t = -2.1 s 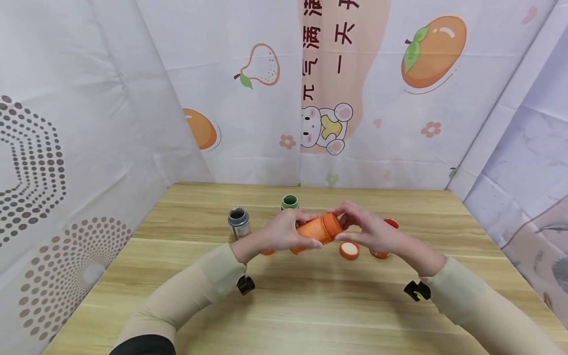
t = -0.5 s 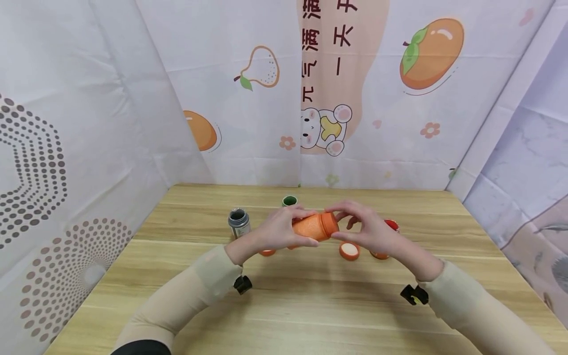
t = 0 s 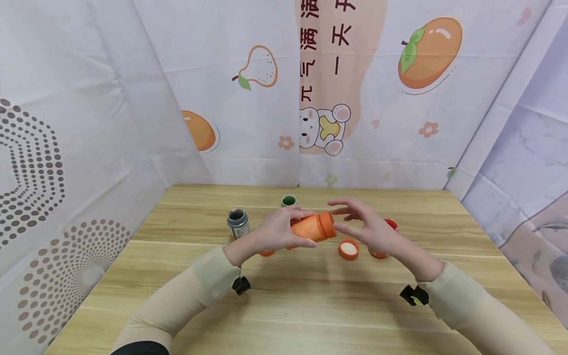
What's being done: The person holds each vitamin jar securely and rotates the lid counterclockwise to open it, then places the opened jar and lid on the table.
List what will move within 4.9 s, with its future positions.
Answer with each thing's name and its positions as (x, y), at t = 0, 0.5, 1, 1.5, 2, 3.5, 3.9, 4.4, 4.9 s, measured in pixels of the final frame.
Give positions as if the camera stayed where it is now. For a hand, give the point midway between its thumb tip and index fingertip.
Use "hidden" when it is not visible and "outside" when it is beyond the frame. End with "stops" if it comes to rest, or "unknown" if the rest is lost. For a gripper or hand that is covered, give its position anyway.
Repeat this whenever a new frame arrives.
right hand: (329, 217) (324, 227) (326, 230) (327, 218) (322, 229) (320, 232) (321, 235) (322, 224) (319, 232)

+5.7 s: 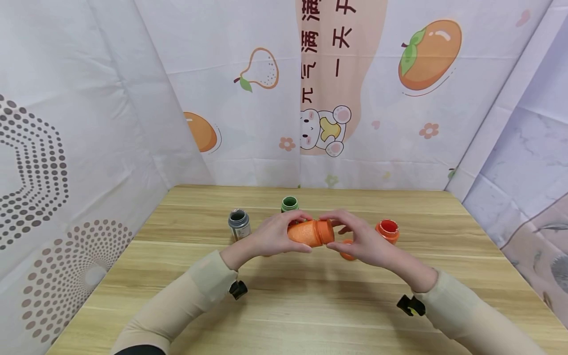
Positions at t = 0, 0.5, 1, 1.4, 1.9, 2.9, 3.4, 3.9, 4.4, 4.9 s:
orange vitamin jar: (304, 234) (305, 235) (306, 234) (305, 233) (304, 233) (300, 231) (297, 231) (297, 232) (294, 233) (292, 234)
orange jar lid: (326, 232) (326, 232) (326, 230) (326, 230) (328, 231) (333, 227) (335, 227) stops
left hand: (312, 238) (312, 239) (313, 238) (312, 237) (311, 236) (304, 234) (302, 235) (300, 236) (297, 236) (294, 238)
right hand: (322, 235) (322, 225) (322, 231) (322, 234) (324, 235) (329, 232) (331, 231) stops

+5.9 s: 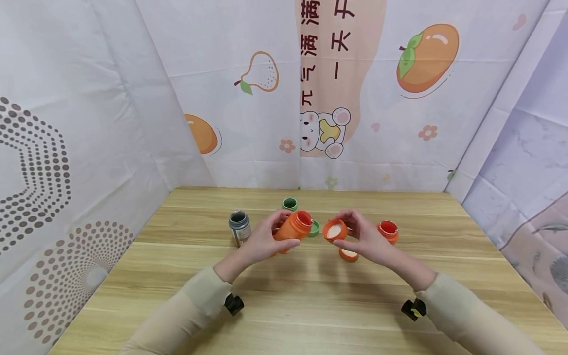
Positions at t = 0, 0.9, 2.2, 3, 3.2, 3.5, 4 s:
orange vitamin jar: (294, 231) (292, 241) (292, 247) stops
orange jar lid: (335, 231) (327, 240) (321, 256) (320, 259) stops
left hand: (297, 230) (294, 238) (293, 244) stops
right hand: (334, 232) (324, 241) (319, 258) stops

